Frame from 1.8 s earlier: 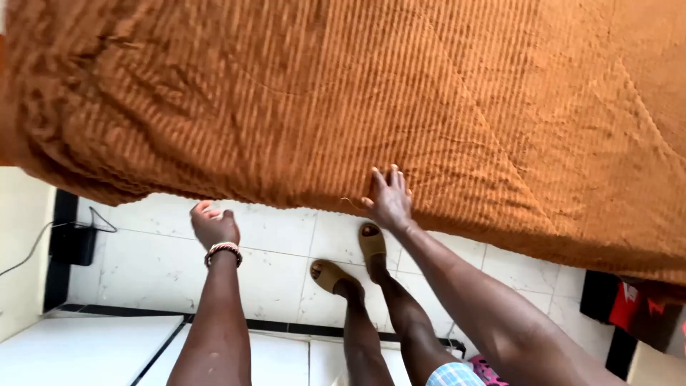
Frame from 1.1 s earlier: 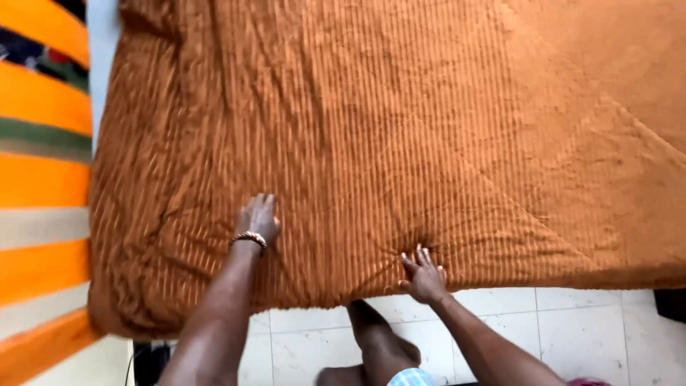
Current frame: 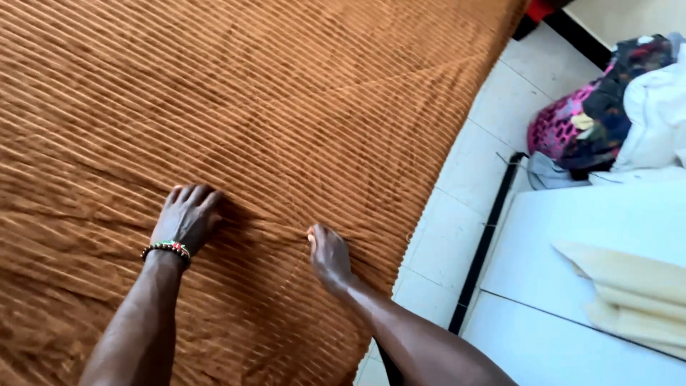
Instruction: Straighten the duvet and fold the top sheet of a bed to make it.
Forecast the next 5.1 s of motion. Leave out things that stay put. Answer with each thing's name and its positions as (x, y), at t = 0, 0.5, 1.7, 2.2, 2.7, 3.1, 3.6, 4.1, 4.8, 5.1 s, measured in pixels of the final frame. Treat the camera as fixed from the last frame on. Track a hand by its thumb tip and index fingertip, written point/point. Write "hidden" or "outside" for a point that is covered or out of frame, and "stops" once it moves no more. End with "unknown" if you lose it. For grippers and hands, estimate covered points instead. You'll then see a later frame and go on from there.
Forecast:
rust-brown ribbed duvet: (236, 129) (234, 110) (233, 140) (246, 110) (239, 134) (190, 152) (201, 142) (196, 127) (184, 140) (183, 136)
left hand: (220, 218)/(219, 200) (230, 219)/(228, 215) (342, 312)/(345, 304) (348, 343)/(363, 307) (350, 335)/(355, 331) (239, 274)/(238, 248) (90, 173)/(101, 161) outside (142, 221)/(141, 219) (270, 309)/(276, 275)
right hand: (312, 238)/(311, 240) (302, 266)/(297, 256) (374, 284)/(376, 289) (391, 248)/(406, 230) (398, 257)/(417, 266) (281, 270)/(288, 259) (165, 238)/(159, 201) (149, 241)/(110, 221) (148, 272)/(154, 242) (300, 304)/(299, 276)

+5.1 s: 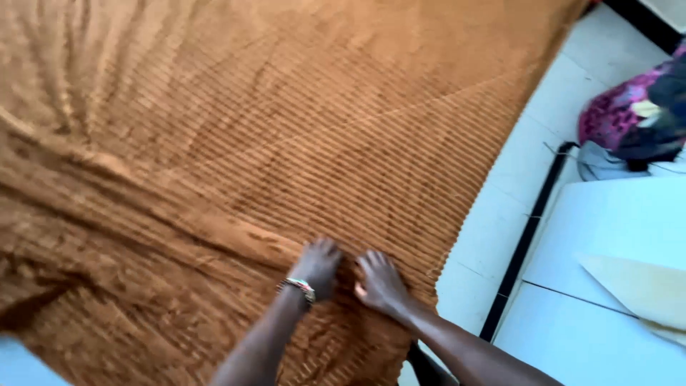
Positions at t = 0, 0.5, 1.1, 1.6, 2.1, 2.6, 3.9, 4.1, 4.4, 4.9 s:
rust-brown ribbed duvet: (257, 129) (322, 75) (342, 84) (321, 113) (287, 134) (283, 152) (246, 140) (258, 134) (243, 128) (251, 125)
left hand: (333, 288)/(337, 258) (401, 311)/(416, 278) (381, 326)/(383, 319) (341, 294)/(344, 281) (265, 274)/(272, 267) (178, 203)/(181, 199) (71, 218)/(82, 204) (96, 213)/(99, 199) (211, 263)/(220, 255) (331, 324)/(347, 286)
right hand: (359, 285)/(358, 260) (415, 274)/(419, 272) (389, 331)/(397, 336) (382, 321)/(382, 312) (344, 322)/(336, 287) (282, 275)/(278, 239) (173, 252)/(145, 221) (211, 271)/(203, 234) (297, 286)/(291, 260) (377, 334)/(369, 306)

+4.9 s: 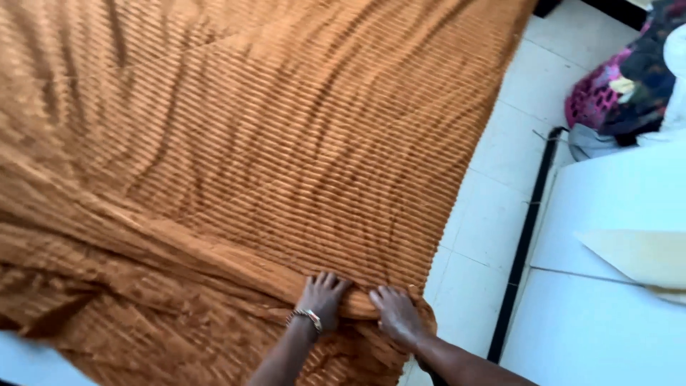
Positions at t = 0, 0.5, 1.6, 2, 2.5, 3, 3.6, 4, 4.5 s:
rust-brown ribbed duvet: (247, 139) (282, 115) (329, 123) (349, 105) (379, 60) (349, 51) (352, 21) outside outside
left hand: (337, 316)/(349, 280) (415, 317)/(393, 295) (384, 229)/(357, 212) (450, 175)/(432, 150) (408, 166)/(391, 144) (442, 64)/(428, 41) (419, 80)/(408, 64) (406, 32)/(384, 15) outside
right hand: (382, 323)/(371, 296) (417, 256)/(440, 243) (410, 167)/(420, 127) (415, 147)/(415, 118) (497, 42)/(513, 28) (417, 63)/(415, 46) (386, 52)/(385, 21) outside outside

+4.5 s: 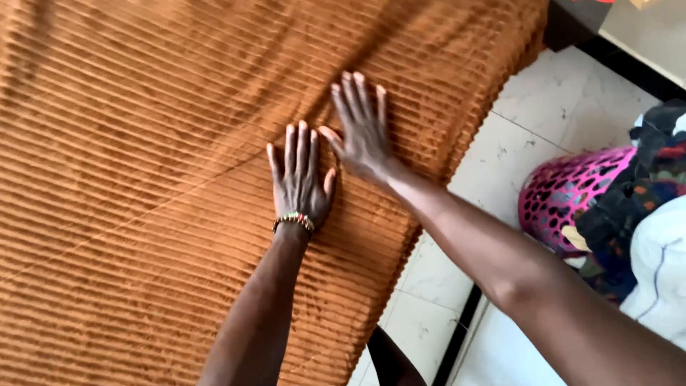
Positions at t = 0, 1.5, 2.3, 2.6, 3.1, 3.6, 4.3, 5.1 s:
rust-brown ribbed duvet: (182, 182) (232, 75) (219, 105) (229, 97) (196, 105) (186, 119) (184, 158) (169, 154)
left hand: (335, 174)/(311, 134) (358, 126)/(332, 88) (412, 39)/(380, 4) (408, 14)/outside outside outside (430, 221)/(430, 216) (429, 162)/(416, 130)
right hand: (325, 130)/(338, 87) outside outside outside (385, 14)/outside outside (489, 95)/(489, 111) outside

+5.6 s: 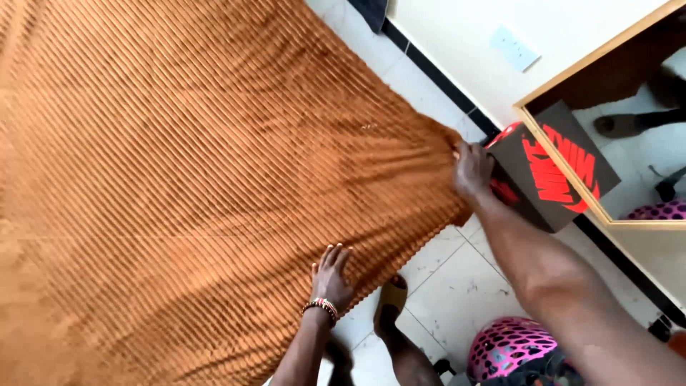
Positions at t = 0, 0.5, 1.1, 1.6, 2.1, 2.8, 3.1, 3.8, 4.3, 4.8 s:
rust-brown ribbed duvet: (182, 182) (96, 174) stops
left hand: (357, 276)/(351, 248) (356, 228)/(339, 172) (398, 183)/(400, 117) (530, 104)/(528, 36) (535, 37)/outside outside outside outside outside outside
right hand: (448, 151)/(459, 147) (393, 181)/(413, 138) (420, 153)/(431, 111) (555, 44)/(552, 3) outside outside outside outside outside outside

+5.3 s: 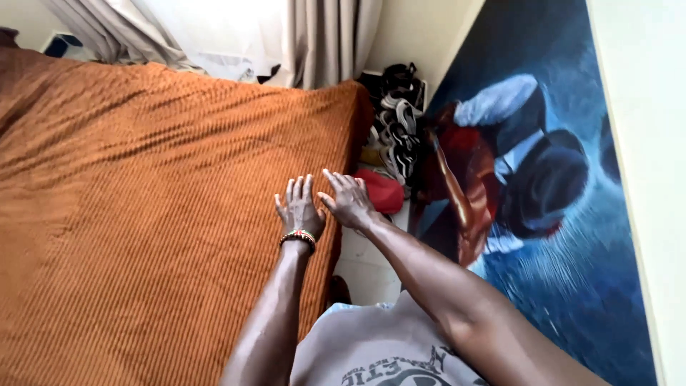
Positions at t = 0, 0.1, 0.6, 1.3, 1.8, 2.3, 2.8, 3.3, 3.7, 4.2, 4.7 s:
left hand: (317, 211)/(309, 174) (316, 195)/(307, 159) (329, 143)/(313, 113) (319, 82)/(298, 61) (310, 34)/(288, 19) (282, 8)/outside outside outside outside outside outside/(85, 9)
right hand: (320, 193)/(324, 169) (317, 176)/(322, 153) (330, 120)/(327, 99) (316, 50)/(306, 35) (303, 6)/outside outside outside outside outside outside (99, 4)/(86, 17)

